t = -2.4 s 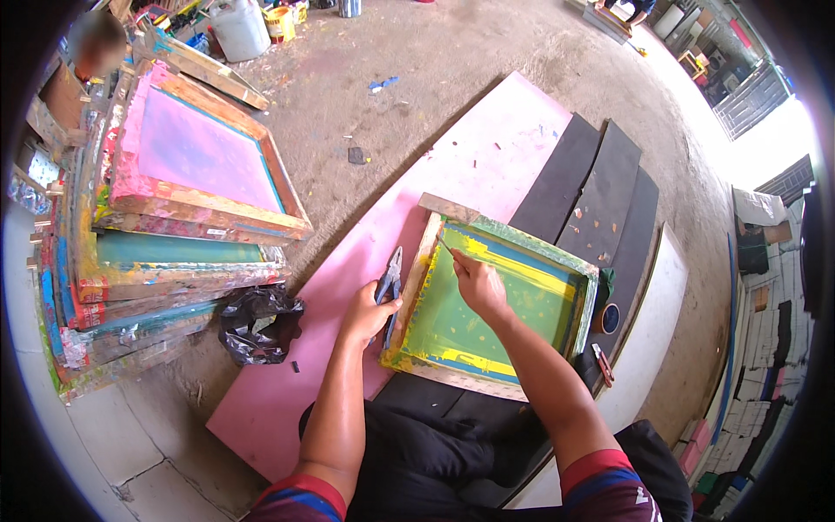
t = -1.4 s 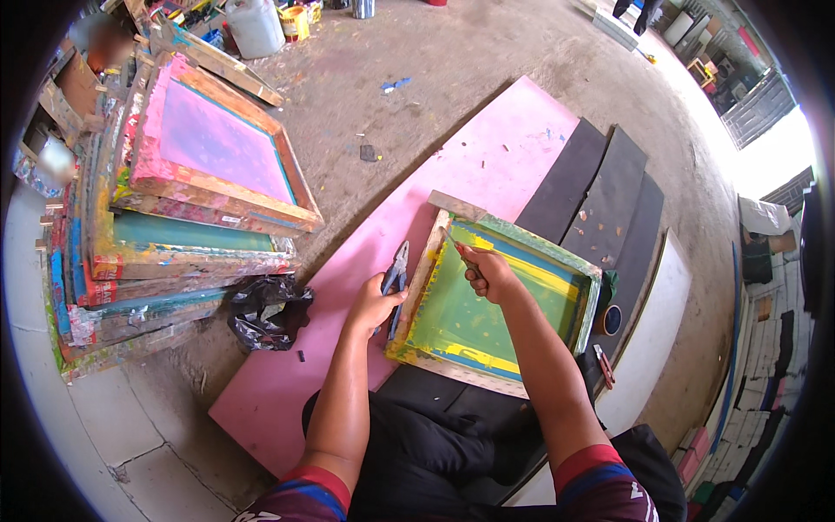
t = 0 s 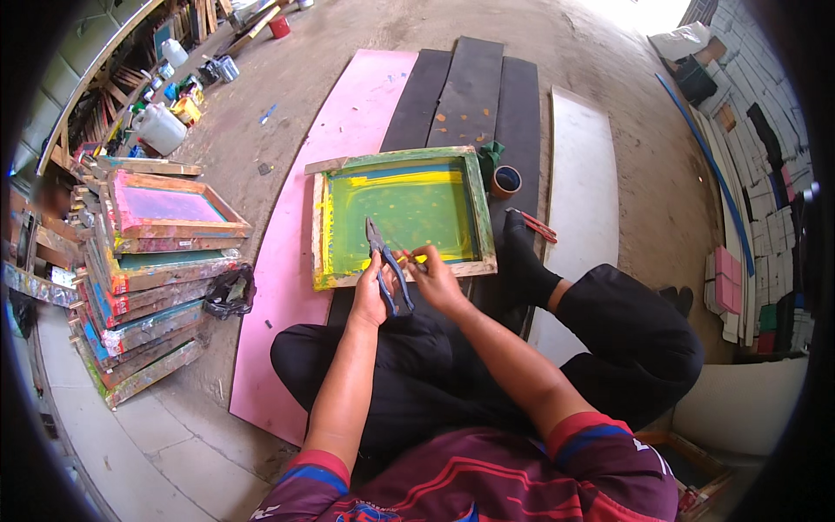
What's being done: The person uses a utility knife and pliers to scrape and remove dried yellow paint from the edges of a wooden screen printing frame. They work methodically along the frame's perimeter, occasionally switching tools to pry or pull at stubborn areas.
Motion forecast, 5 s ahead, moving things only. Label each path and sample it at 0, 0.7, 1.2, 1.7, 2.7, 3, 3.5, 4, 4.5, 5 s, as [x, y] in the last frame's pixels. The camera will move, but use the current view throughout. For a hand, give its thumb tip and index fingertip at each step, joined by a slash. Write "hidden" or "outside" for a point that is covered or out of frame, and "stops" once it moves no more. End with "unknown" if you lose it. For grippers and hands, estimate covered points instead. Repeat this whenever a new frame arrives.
blue-handled pliers: [386, 261] [414, 275] [444, 264] [502, 249] [502, 254] [496, 277] [490, 283] [496, 280] [505, 275] [495, 280]
thin screwdriver: [416, 262] [435, 299] [413, 276] [368, 306] [371, 293] [381, 293] [380, 293] [383, 292] [380, 292] [370, 275]
wooden screen printing frame with green mesh and yellow paint: [399, 217] [399, 217] [399, 217] [396, 216] [398, 199] stops
left hand: [372, 251]/[395, 253] [406, 271]/[428, 272] [421, 270]/[410, 258] [366, 278]/[344, 287] [372, 259]/[357, 254] [386, 263]/[357, 256] [386, 266]/[356, 258] [386, 265]/[358, 257] stops
right hand: [410, 265]/[416, 255] [413, 293]/[415, 296] [438, 289]/[440, 281] [490, 268]/[498, 255] [499, 257]/[493, 257] [498, 279]/[488, 284] [482, 293]/[482, 295] [491, 292]/[494, 290] [505, 289]/[503, 287] [493, 300]/[494, 298]

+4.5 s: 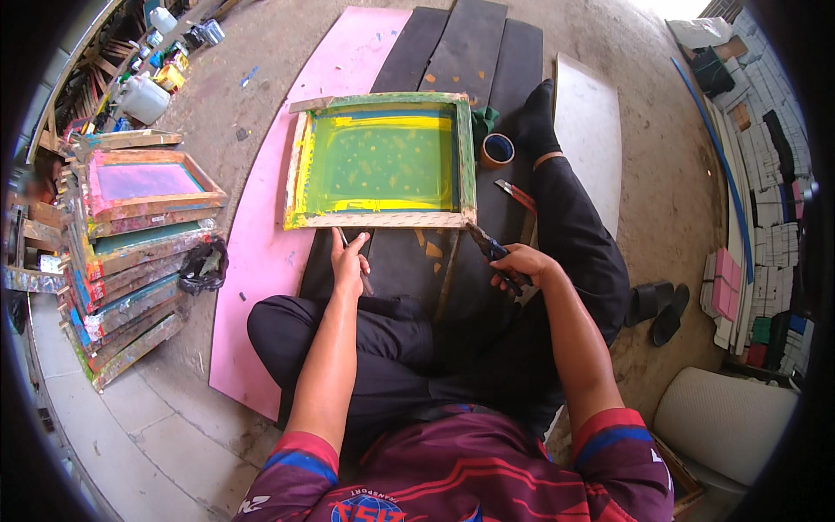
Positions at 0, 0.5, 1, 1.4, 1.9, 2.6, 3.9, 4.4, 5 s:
blue-handled pliers: [493, 251] [482, 255] [461, 267] [444, 278] [464, 267] [478, 256] [441, 272] [374, 272] [468, 255]
thin screwdriver: [357, 264] [347, 244] [382, 268] [388, 277] [360, 269] [287, 270] [382, 271] [322, 273] [290, 270]
left hand: [364, 236]/[335, 225] [363, 238]/[340, 224] [403, 241]/[408, 245] [407, 253]/[414, 258] [367, 237]/[367, 241] [279, 247]/[283, 254] [404, 244]/[409, 246] [338, 246]/[338, 250] [277, 248]/[281, 253]
right hand: [491, 266]/[490, 264] [479, 277]/[480, 274] [476, 282]/[475, 271] [457, 291]/[456, 280] [455, 278]/[454, 279] [470, 260]/[464, 265] [446, 282]/[450, 271] [378, 284]/[377, 263] [456, 260]/[459, 269]

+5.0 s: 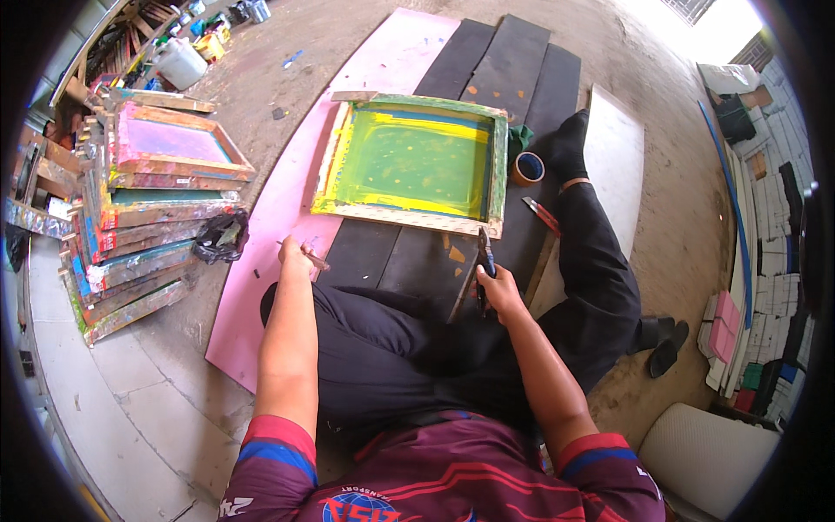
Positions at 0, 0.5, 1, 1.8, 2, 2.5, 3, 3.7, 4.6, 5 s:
blue-handled pliers: [487, 262] [497, 260] [514, 254] [506, 256] [507, 256] [468, 278] [488, 268] [490, 265] [486, 265] [463, 280]
thin screwdriver: [305, 256] [370, 261] [384, 263] [382, 265] [384, 264] [416, 271] [373, 256] [307, 251] [377, 253] [420, 266]
left hand: [295, 232]/[299, 237] [368, 233]/[376, 234] [389, 237]/[397, 240] [389, 242]/[397, 245] [393, 241]/[400, 247] [431, 251]/[439, 256] [381, 232]/[381, 236] [310, 234]/[312, 237] [393, 233]/[391, 238] [437, 246]/[437, 251]
right hand: [475, 265]/[476, 275] [485, 266]/[490, 277] [509, 262]/[515, 269] [505, 264]/[515, 266] [507, 263]/[517, 262] [469, 287]/[479, 281] [480, 274]/[476, 283] [493, 260]/[474, 266] [484, 275]/[493, 276] [461, 294]/[472, 293]

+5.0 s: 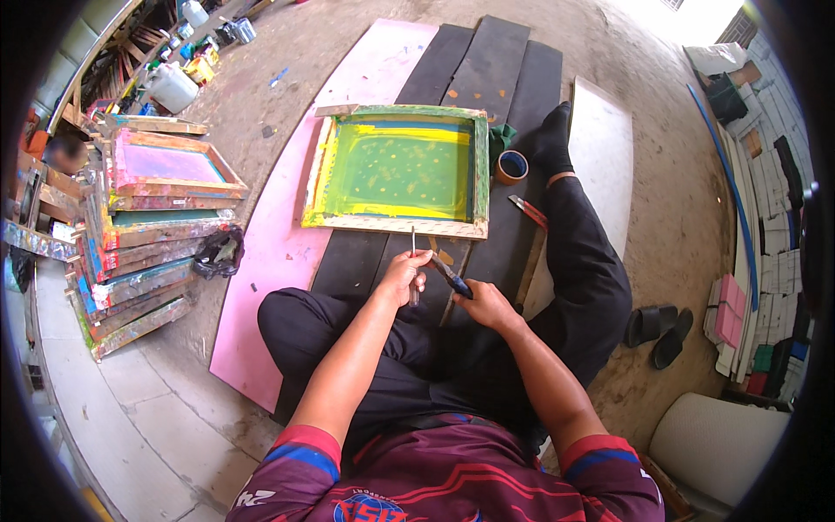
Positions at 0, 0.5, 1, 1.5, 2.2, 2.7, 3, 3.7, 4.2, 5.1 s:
blue-handled pliers: [457, 282] [478, 268] [478, 267] [472, 264] [471, 266] [429, 282] [456, 270] [466, 264] [465, 265] [472, 264]
thin screwdriver: [414, 270] [336, 252] [298, 261] [347, 252] [382, 266] [391, 263] [370, 258] [302, 261] [350, 257] [363, 254]
left hand: [429, 250]/[430, 255] [344, 227]/[342, 232] [292, 239]/[299, 247] [350, 230]/[353, 239] [396, 246]/[398, 250] [407, 249]/[408, 253] [374, 234]/[376, 241] [294, 239]/[303, 248] [353, 231]/[355, 237] [365, 230]/[367, 239]
right hand: [455, 296]/[466, 294] [464, 273]/[466, 281] [462, 267]/[464, 278] [457, 272]/[459, 278] [458, 274]/[453, 276] [421, 292]/[422, 298] [443, 281]/[445, 285] [454, 271]/[460, 274] [457, 276]/[454, 272] [458, 281]/[458, 274]

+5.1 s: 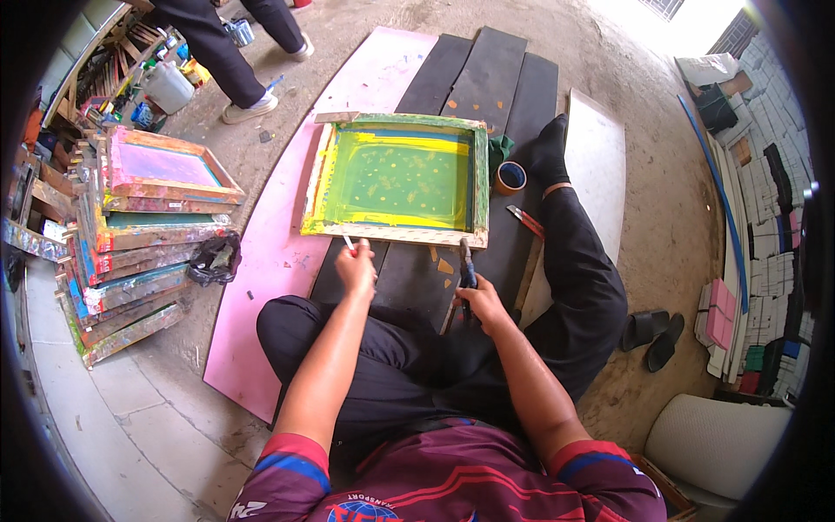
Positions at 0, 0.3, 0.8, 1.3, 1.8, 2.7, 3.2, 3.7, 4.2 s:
blue-handled pliers: [468, 273] [470, 271] [468, 269] [465, 274] [422, 289] [451, 273] [440, 278] [429, 286] [430, 284]
thin screwdriver: [359, 264] [299, 260] [293, 267] [344, 263] [382, 266] [307, 262] [383, 261] [399, 267] [399, 267]
left hand: [361, 239]/[363, 249] [296, 239]/[301, 245] [285, 243]/[295, 254] [354, 239]/[354, 244] [397, 253]/[396, 259] [304, 236]/[310, 247] [399, 253]/[399, 250] [411, 257]/[408, 264] [411, 255]/[411, 261]
right hand: [455, 290]/[455, 283] [458, 281]/[459, 277] [458, 281]/[459, 279] [455, 290]/[449, 286] [419, 305]/[416, 302] [439, 283]/[443, 285] [436, 294]/[429, 289] [424, 305]/[420, 301] [426, 303]/[421, 296]

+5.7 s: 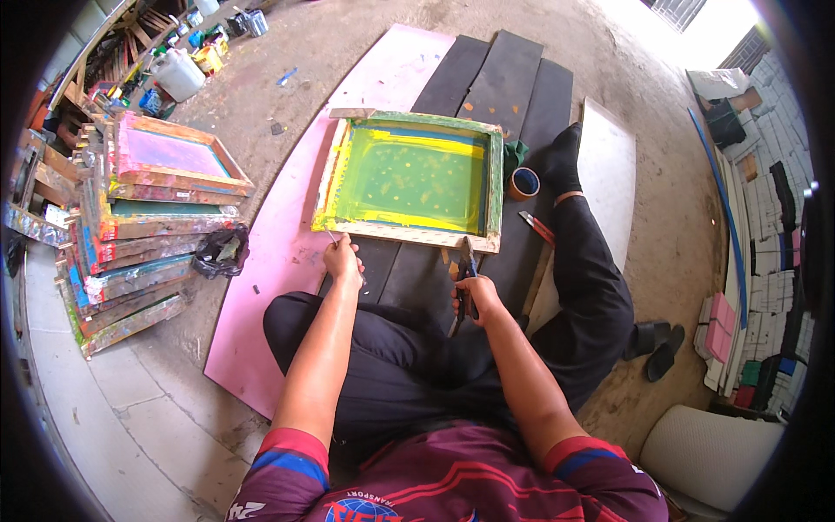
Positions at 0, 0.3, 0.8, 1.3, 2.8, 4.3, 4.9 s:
blue-handled pliers: [467, 270] [443, 282] [428, 286] [461, 272] [430, 281] [428, 287] [447, 271]
thin screwdriver: [346, 258] [393, 259] [390, 259] [312, 255] [378, 259] [397, 262] [340, 252]
left hand: [347, 233]/[351, 241] [408, 247]/[409, 247] [401, 243]/[399, 254] [303, 231]/[313, 243] [392, 236]/[391, 248] [412, 252]/[412, 251] [339, 226]/[341, 234]
right hand: [457, 283]/[454, 279] [437, 302]/[431, 295] [423, 301]/[420, 293] [445, 280]/[448, 280] [427, 298]/[427, 289] [426, 306]/[418, 297] [434, 278]/[437, 276]

